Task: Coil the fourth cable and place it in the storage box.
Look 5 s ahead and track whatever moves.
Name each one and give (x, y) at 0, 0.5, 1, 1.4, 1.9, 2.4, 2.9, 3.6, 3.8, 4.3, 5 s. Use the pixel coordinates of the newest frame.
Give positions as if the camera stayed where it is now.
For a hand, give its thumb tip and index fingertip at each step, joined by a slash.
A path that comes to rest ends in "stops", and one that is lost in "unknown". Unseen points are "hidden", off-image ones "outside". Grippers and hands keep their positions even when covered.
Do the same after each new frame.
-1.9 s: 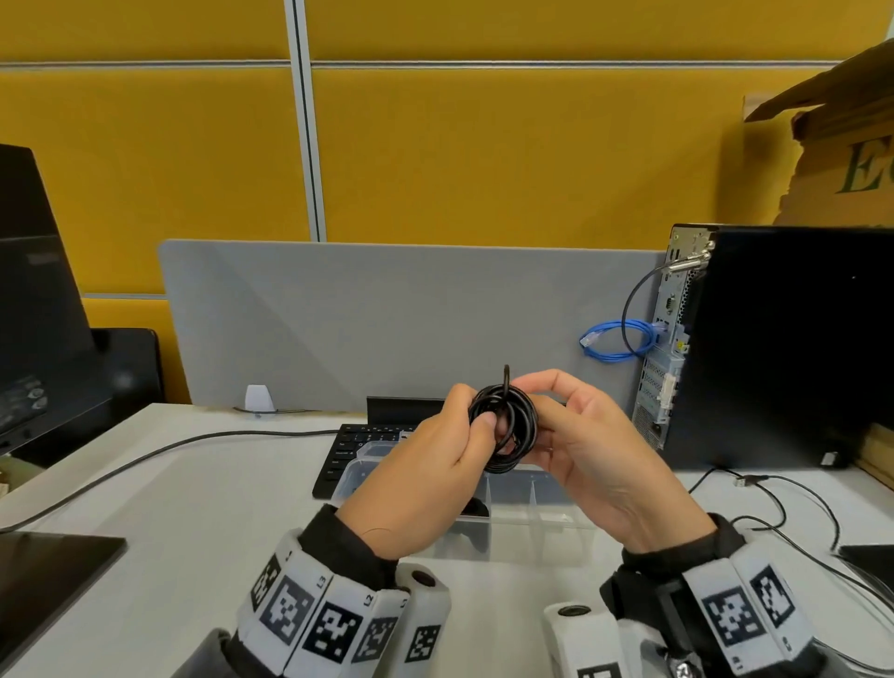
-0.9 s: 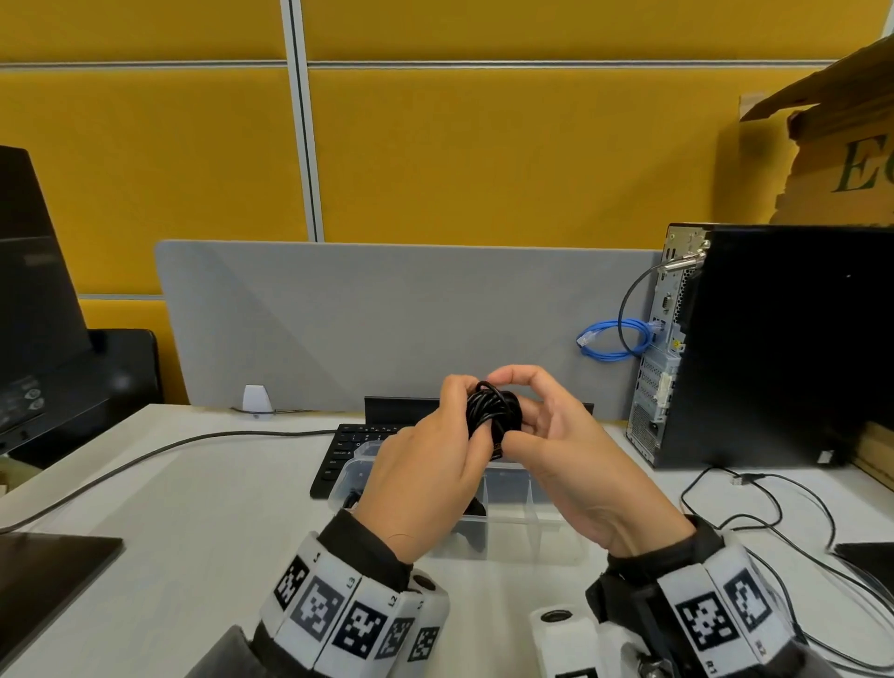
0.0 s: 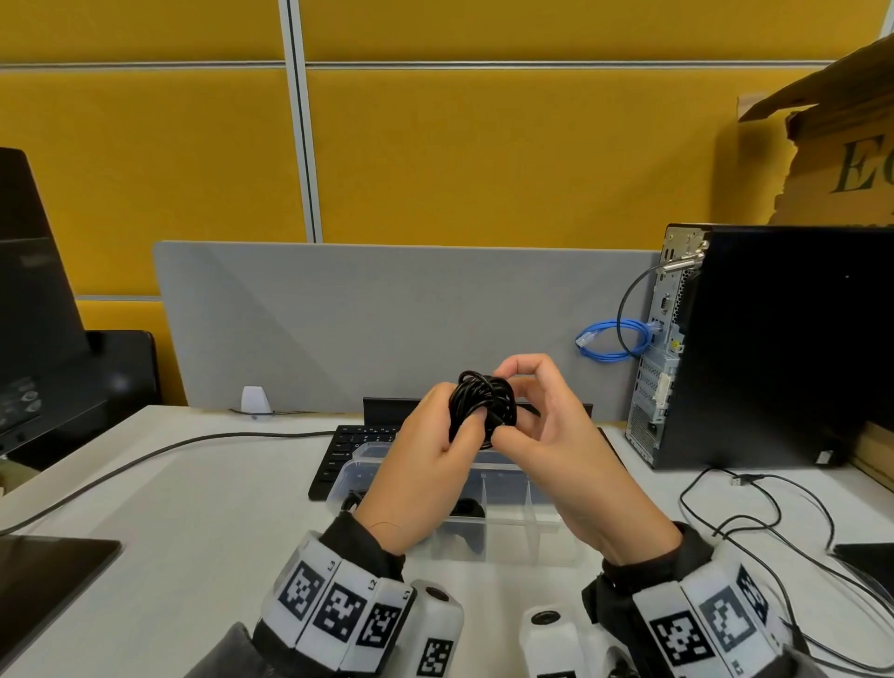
black cable: (483, 404) (470, 408) (434, 459) (437, 480) (426, 479) (405, 476) (400, 482) (411, 484) (411, 481) (406, 495) (357, 510)
left hand: (483, 402)/(496, 401) (468, 405)/(481, 395) (440, 450)/(438, 431) (448, 470)/(443, 449) (447, 477)/(438, 447) (431, 473)/(420, 426) (431, 474)/(409, 442) (438, 479)/(423, 442) (438, 474)/(427, 440) (434, 458)/(453, 458) (410, 448)/(412, 467)
right hand: (488, 434)/(485, 382) (477, 435)/(480, 388) (443, 472)/(436, 458) (444, 513)/(454, 493) (460, 544)/(471, 523) (433, 469)/(433, 452) (417, 508)/(443, 480) (426, 496)/(443, 500) (443, 460)/(445, 486) (442, 486)/(458, 517) (395, 539)/(438, 563)

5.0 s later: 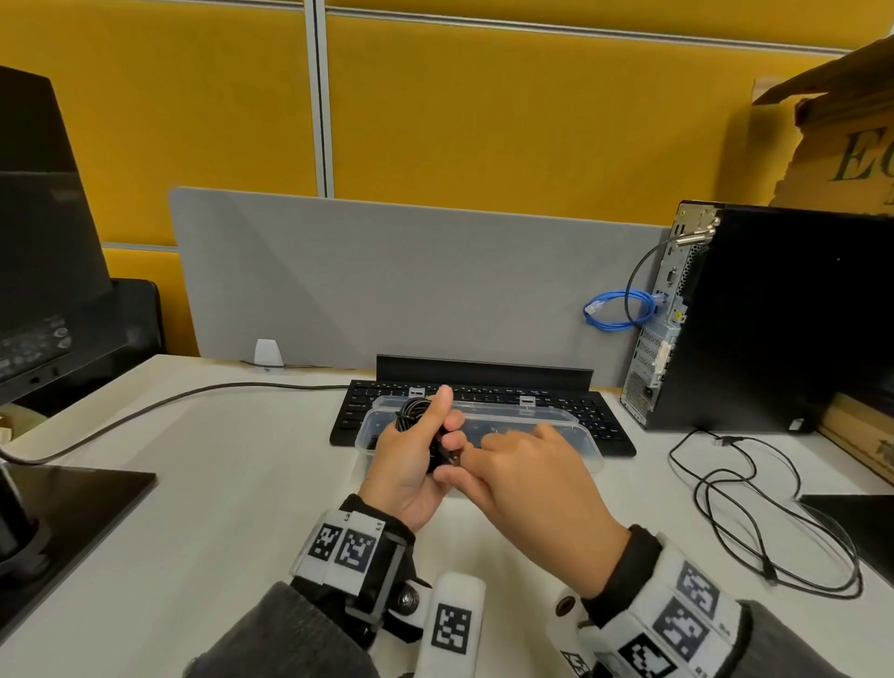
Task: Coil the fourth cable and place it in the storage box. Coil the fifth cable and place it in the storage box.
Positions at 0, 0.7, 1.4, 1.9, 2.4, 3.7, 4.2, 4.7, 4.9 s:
black cable: (425, 431) (558, 450) (524, 450) (518, 464) stops
black USB cable: (751, 509) (751, 509) (751, 509) (751, 509) (751, 509) (603, 316) (575, 317) (580, 295) (550, 331)
left hand: (448, 391)/(449, 408) (571, 478)/(576, 443) (513, 463)/(515, 464) (514, 462)/(510, 463) (511, 463)/(502, 463) (580, 303)/(561, 351) (524, 297)/(516, 335) (463, 303)/(453, 337) (534, 322)/(529, 353)
right hand: (440, 466)/(473, 490) (542, 457)/(522, 437) (507, 446)/(508, 430) (515, 468)/(517, 461) (661, 418)/(682, 412) (590, 335)/(565, 307) (689, 292)/(695, 267) (741, 287)/(734, 298) (567, 339)/(562, 298)

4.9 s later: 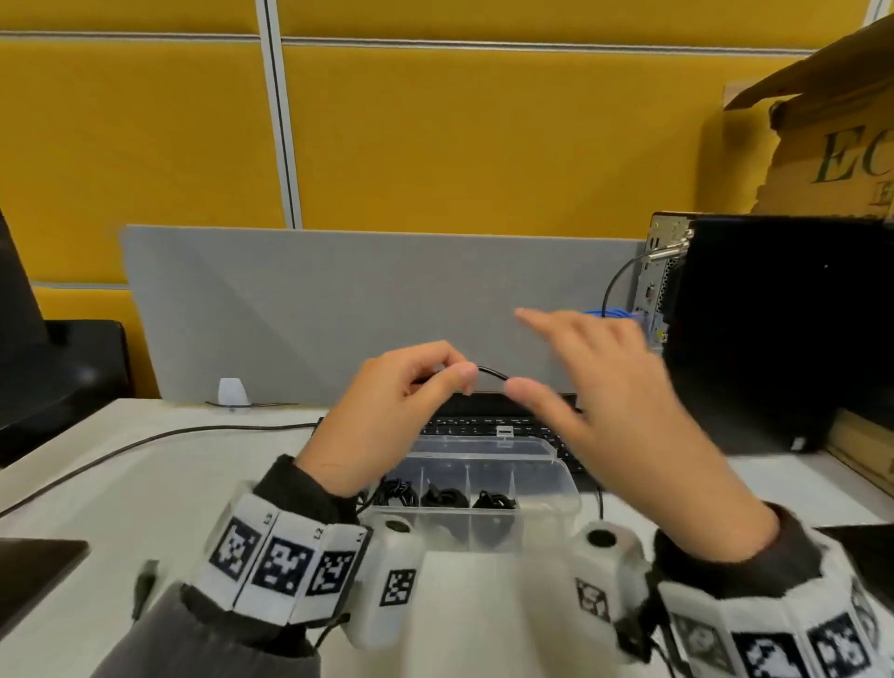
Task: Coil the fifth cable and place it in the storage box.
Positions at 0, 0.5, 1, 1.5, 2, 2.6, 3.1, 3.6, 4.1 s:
black USB cable: (492, 373) (512, 372) (514, 344) (437, 361) (458, 407) (448, 401) (459, 432) (453, 442) (417, 378)
left hand: (476, 362)/(474, 397) (447, 363)/(454, 406) (441, 364)/(443, 409) (457, 358)/(505, 334) (466, 361)/(514, 420) (456, 353)/(515, 391) (481, 384)/(523, 463) (476, 374)/(510, 468) (398, 344)/(457, 339)
right hand: (511, 381)/(511, 331) (577, 358)/(611, 282) (615, 337)/(623, 314) (453, 403)/(436, 425) (493, 377)/(470, 377) (472, 430)/(450, 434) (495, 395)/(487, 400) (504, 362)/(497, 360) (477, 443)/(480, 482)

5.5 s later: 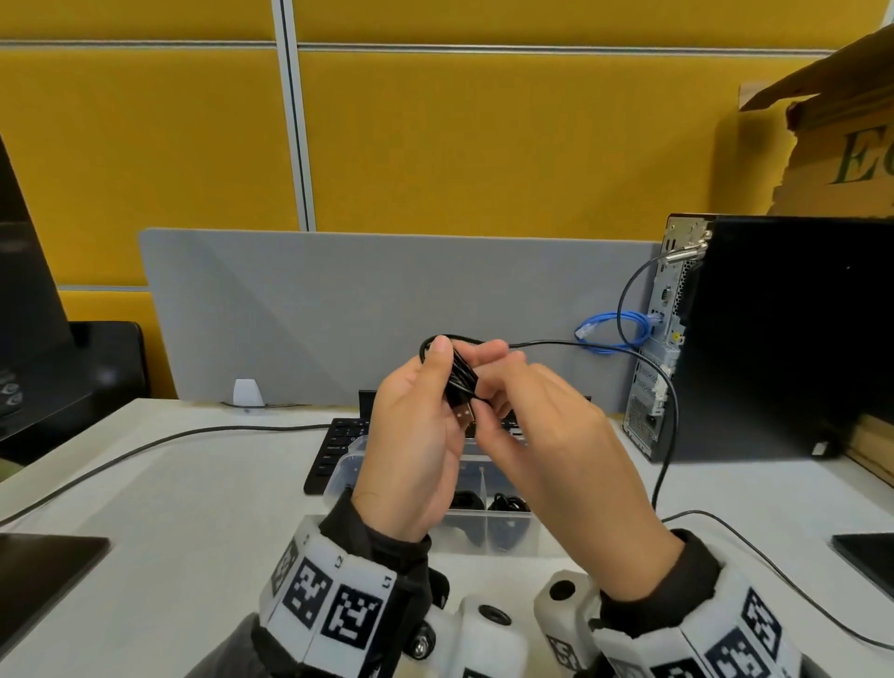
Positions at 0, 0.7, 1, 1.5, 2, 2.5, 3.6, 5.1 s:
black USB cable: (455, 375) (482, 387) (465, 368) (444, 376) (445, 363) (433, 356) (501, 429) (491, 409)
left hand: (444, 338)/(494, 356) (472, 343)/(523, 358) (487, 353)/(516, 383) (460, 353)/(498, 374) (485, 355)/(504, 369) (425, 308)/(479, 314) (533, 475)/(515, 455) (470, 352)/(501, 369)
right hand: (476, 402)/(476, 402) (535, 357)/(516, 379) (519, 424)/(516, 438) (486, 442)/(490, 468) (483, 438)/(479, 460) (490, 453)/(506, 490) (484, 434)/(495, 438) (514, 382)/(490, 382)

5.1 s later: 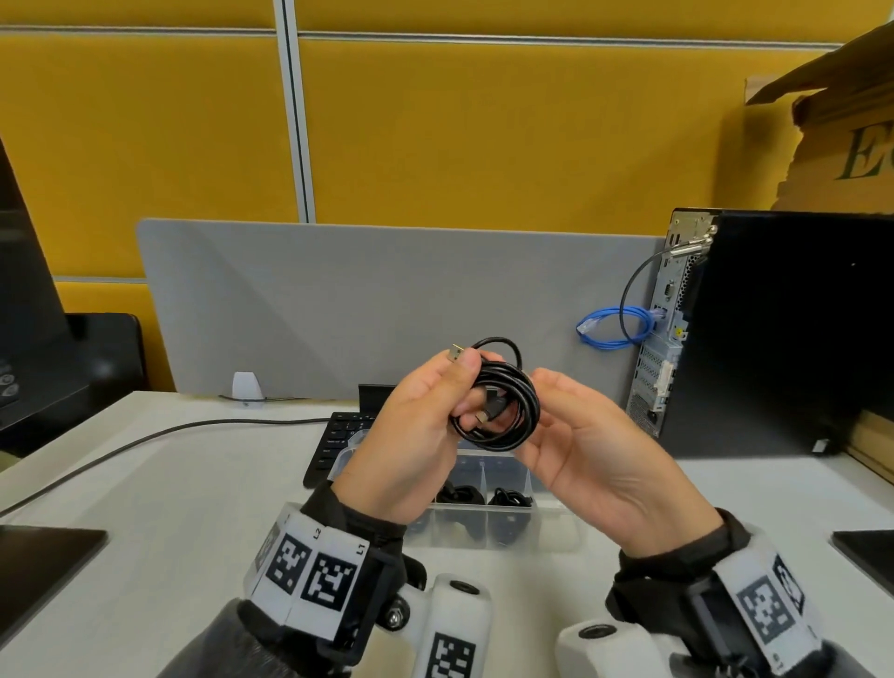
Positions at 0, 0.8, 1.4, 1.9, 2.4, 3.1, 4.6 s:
black USB cable: (494, 403) (472, 374) (467, 376) (458, 365) (494, 379) (491, 385) (492, 422)
left hand: (473, 344)/(504, 362) (453, 336)/(464, 348) (485, 352)/(477, 336) (472, 342)/(467, 334) (475, 333)/(500, 340) (484, 353)/(493, 358) (503, 426)/(499, 397)
right hand: (518, 375)/(493, 375) (511, 372)/(511, 376) (500, 410)/(488, 415) (492, 381)/(458, 398) (549, 336)/(530, 341) (513, 377)/(523, 344) (484, 394)/(477, 411)

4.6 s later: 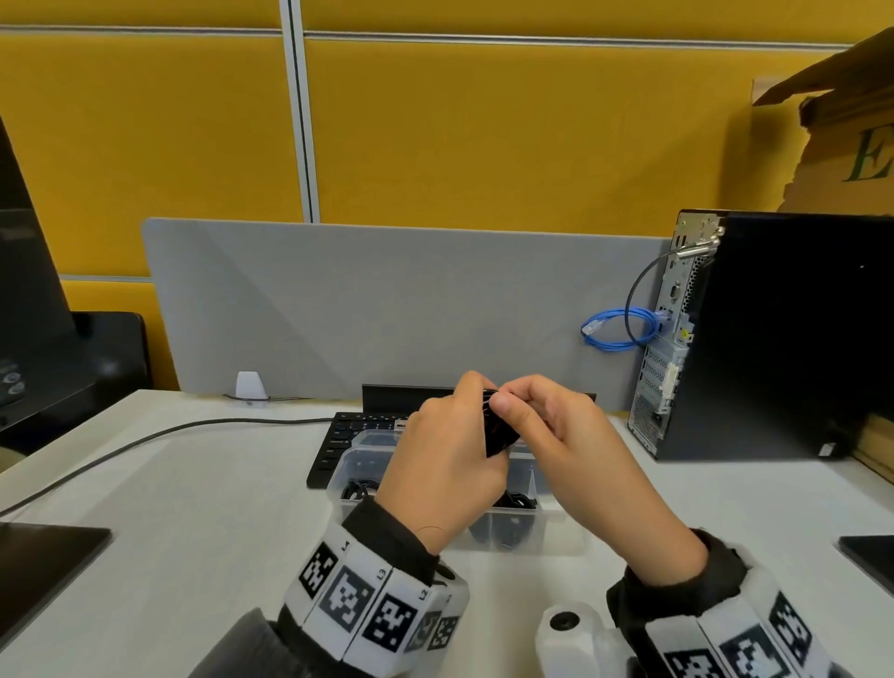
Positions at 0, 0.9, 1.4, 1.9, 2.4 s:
black USB cable: (497, 424) (563, 501) (561, 507) stops
left hand: (508, 428)/(505, 399) (454, 500)/(457, 504) (453, 505)/(452, 507) (370, 484)/(359, 453) (393, 465)/(379, 430)
right hand: (490, 395)/(483, 412) (550, 486)/(558, 466) (562, 495)/(566, 490) (580, 480)/(586, 477) (587, 469)/(586, 465)

